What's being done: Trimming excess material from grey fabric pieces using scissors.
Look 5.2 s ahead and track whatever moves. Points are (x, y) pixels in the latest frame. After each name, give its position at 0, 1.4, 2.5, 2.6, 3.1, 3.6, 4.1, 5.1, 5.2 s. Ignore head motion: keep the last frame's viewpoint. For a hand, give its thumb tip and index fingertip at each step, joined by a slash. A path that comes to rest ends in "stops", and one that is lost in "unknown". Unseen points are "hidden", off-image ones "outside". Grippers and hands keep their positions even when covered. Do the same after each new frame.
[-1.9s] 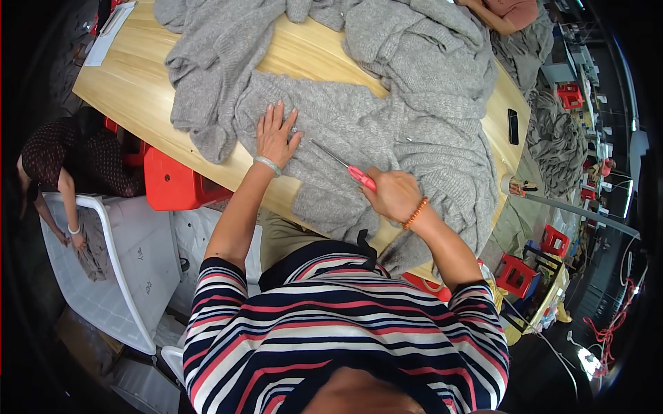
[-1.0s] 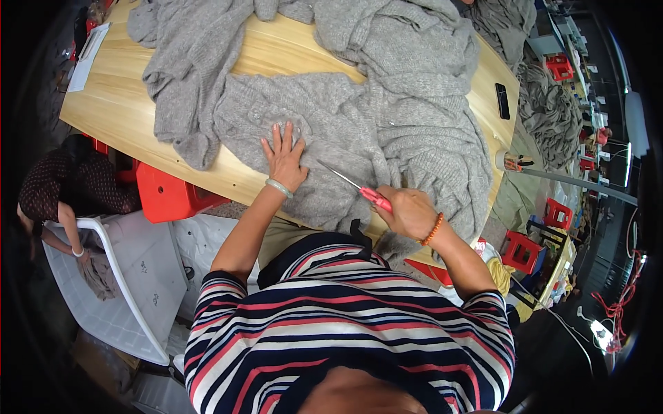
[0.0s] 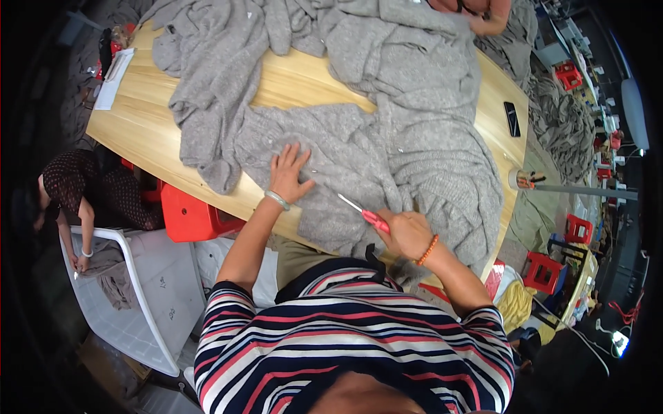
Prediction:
red-handled scissors: (367, 215) (385, 166) (359, 146) (359, 145) (375, 187) (383, 192) (403, 181) (381, 208) (392, 203)
grey knit cardigan: (321, 171) outside (316, 7) (316, 7) (316, 7) (316, 7) (316, 7) hidden hidden
grey knit cardigan: (212, 88) (212, 88) (215, 97) (217, 100) (232, 108) (241, 96) (296, 167) (283, 152) (289, 155)
grey knit cardigan: hidden hidden (305, 122) (312, 125) (349, 114) stops
left hand: (310, 183)/(308, 151) outside (282, 159)/(267, 142) (291, 161)/(276, 144) (290, 130)/(275, 102) (177, 34)/(201, 20) (265, 109)/(279, 76) (298, 151)/(301, 144) (272, 135)/(272, 115)
right hand: (377, 229)/(382, 219) (383, 178)/(390, 172) (354, 158)/(361, 150) (354, 157)/(361, 149) (373, 199)/(380, 187) (382, 207)/(387, 194) (399, 199)/(404, 185) (389, 230)/(389, 217) (397, 219)/(399, 205)

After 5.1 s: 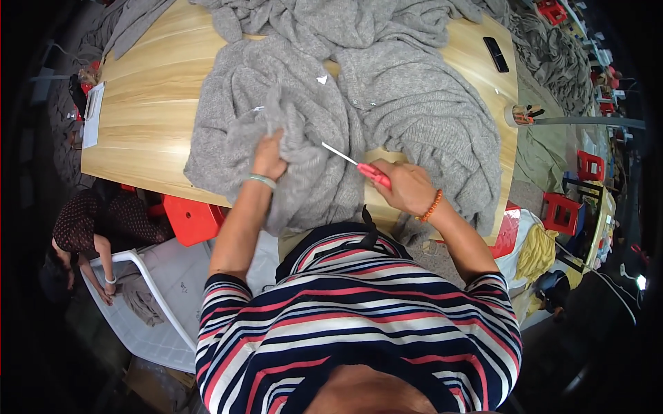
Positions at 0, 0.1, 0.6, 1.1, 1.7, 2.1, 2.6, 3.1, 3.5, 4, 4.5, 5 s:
red-handled scissors: (363, 168) (373, 160) (366, 160) (306, 158) (358, 82) (376, 137) (356, 163) (362, 185) (374, 187) (386, 175) (406, 179) (367, 158)
grey knit cardigan: (259, 135) (264, 136) (244, 144) (233, 102) (268, 141) (258, 149) (260, 145) (258, 150) (258, 150) (260, 146) (245, 156) (260, 161)
left hand: (273, 130)/(275, 122) (243, 120)/(239, 102) (221, 152)/(204, 148) (190, 122)/(194, 100) (175, 58)/(187, 69) (277, 143)/(267, 135) (271, 122)/(267, 125) (291, 147)/(294, 140) (290, 141)/(292, 140) (302, 139)/(300, 138) (332, 146)/(338, 144) (189, 172)/(204, 167)
right hand: (375, 189)/(374, 175) (381, 176)/(382, 161) (372, 175)/(374, 160) (269, 183)/(281, 133) (357, 132)/(352, 101) (376, 155)/(384, 144) (362, 182)/(373, 172) (371, 200)/(382, 191) (384, 203)/(386, 190) (395, 193)/(393, 176) (405, 198)/(404, 184) (369, 172)/(367, 159)

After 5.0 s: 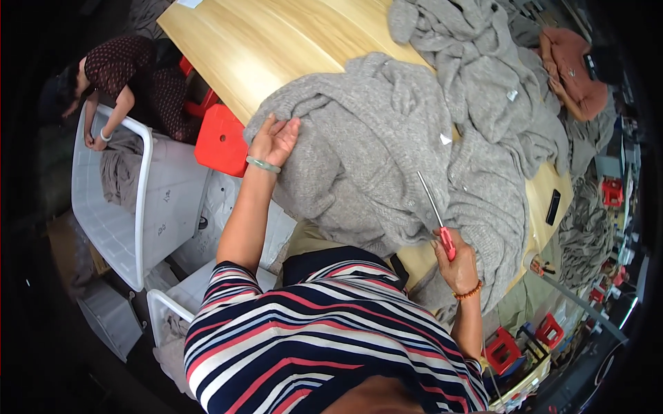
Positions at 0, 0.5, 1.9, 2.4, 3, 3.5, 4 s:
red-handled scissors: (443, 232) (408, 198) (462, 212) (453, 192) (439, 187) (442, 193) (455, 237)
grey knit cardigan: (342, 155) (328, 149) (415, 110) (392, 25) outside outside outside
grey knit cardigan: (425, 119) (425, 119) (425, 119) (425, 119) (425, 119) (388, 147) (388, 174)
left hand: (276, 112)/(290, 119) (340, 139)/(326, 150) unknown
right hand: (437, 243)/(442, 232) (409, 217)/(411, 203) (456, 231)/(463, 219) (449, 211)/(455, 203) (434, 199)/(442, 195) (437, 208)/(444, 201) (449, 249)/(455, 243)

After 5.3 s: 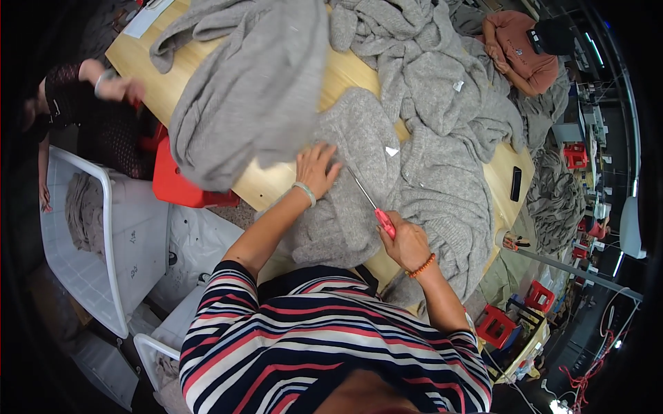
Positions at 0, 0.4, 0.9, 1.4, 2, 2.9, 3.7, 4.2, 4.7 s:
red-handled scissors: (379, 213) (376, 201) (369, 184) (366, 182) (368, 195) (417, 218) (398, 211) (456, 221) (408, 238)
grey knit cardigan: (347, 186) (339, 182) (340, 176) (343, 175) (343, 175) (348, 185) (350, 215) (375, 183) (347, 167)
left hand: (339, 169)/(334, 148) (330, 133)/(316, 107) (332, 147)/(328, 120) (328, 148)/(330, 125) (327, 149)/(330, 127) (364, 130)/(360, 117) (325, 146)/(331, 144) (415, 63)/(414, 47) (339, 197)/(336, 180)
right hand: (380, 231)/(386, 217) (378, 218)/(382, 205) (372, 200)/(381, 193) (369, 198)/(379, 194) (372, 211)/(379, 205) (410, 229)/(416, 221) (393, 228)/(403, 216) (438, 239)/(438, 229) (407, 249)/(412, 238)

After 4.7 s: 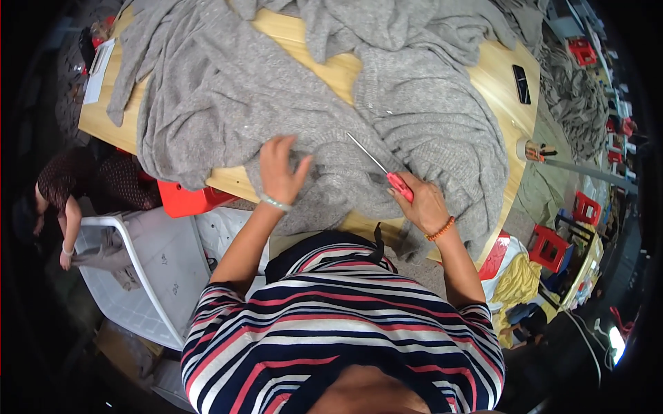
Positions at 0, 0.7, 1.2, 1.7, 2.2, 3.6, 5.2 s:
red-handled scissors: (392, 177) (353, 171) (330, 161) (303, 153) (296, 159) (410, 156) (368, 83)
grey knit cardigan: (145, 41) (145, 41) (145, 41) (145, 41) (145, 41) (145, 41) (163, 33)
grey knit cardigan: (300, 124) (293, 130) (291, 129) (288, 128) (292, 132) (296, 130) outside
left hand: (304, 157)/(294, 141) (290, 145)/(276, 127) (250, 119)/(250, 124) (250, 127)/(254, 129) (247, 127)/(253, 129) (370, 190)/(365, 161) (163, 53)/(153, 45)
right hand: (393, 191)/(398, 176) (361, 186)/(361, 172) (339, 176)/(340, 162) (313, 166)/(322, 161) (308, 170)/(317, 164) (390, 191)/(395, 164) (360, 101)/(361, 91)

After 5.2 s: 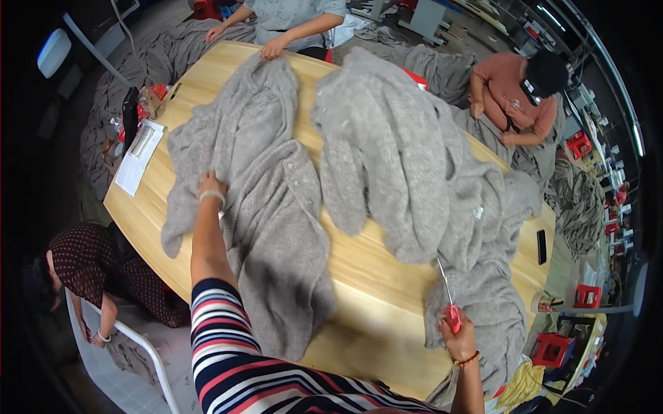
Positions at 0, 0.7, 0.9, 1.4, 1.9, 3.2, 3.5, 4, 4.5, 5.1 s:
red-handled scissors: (452, 308) (421, 301) (408, 316) (436, 328) (388, 326) (339, 339) (384, 356) (376, 281) (433, 303) (370, 361)
grey knit cardigan: (223, 140) (219, 201) (225, 224) (320, 309) (325, 336) (308, 302) (312, 320) (319, 311) (324, 319) (308, 320)
grey knit cardigan: (285, 248) (292, 262) (318, 278) (406, 283) (416, 303) stops
left hand: (227, 179)/(216, 162) (222, 267)/(215, 253) (273, 297)/(262, 282) (405, 334)/(396, 319) (380, 356)/(379, 345) (337, 327)/(347, 306) (304, 281)/(309, 274) (274, 199)/(271, 177) (238, 206)/(234, 195) (261, 271)/(245, 263)
right hand: (443, 324)/(444, 314) (415, 319)/(415, 305) (403, 331)/(404, 319) (430, 342)/(435, 327) (391, 344)/(395, 325) (347, 355)/(354, 346) (385, 366)/(388, 353) (376, 297)/(386, 286) (427, 324)/(433, 304) (371, 375)/(376, 355)

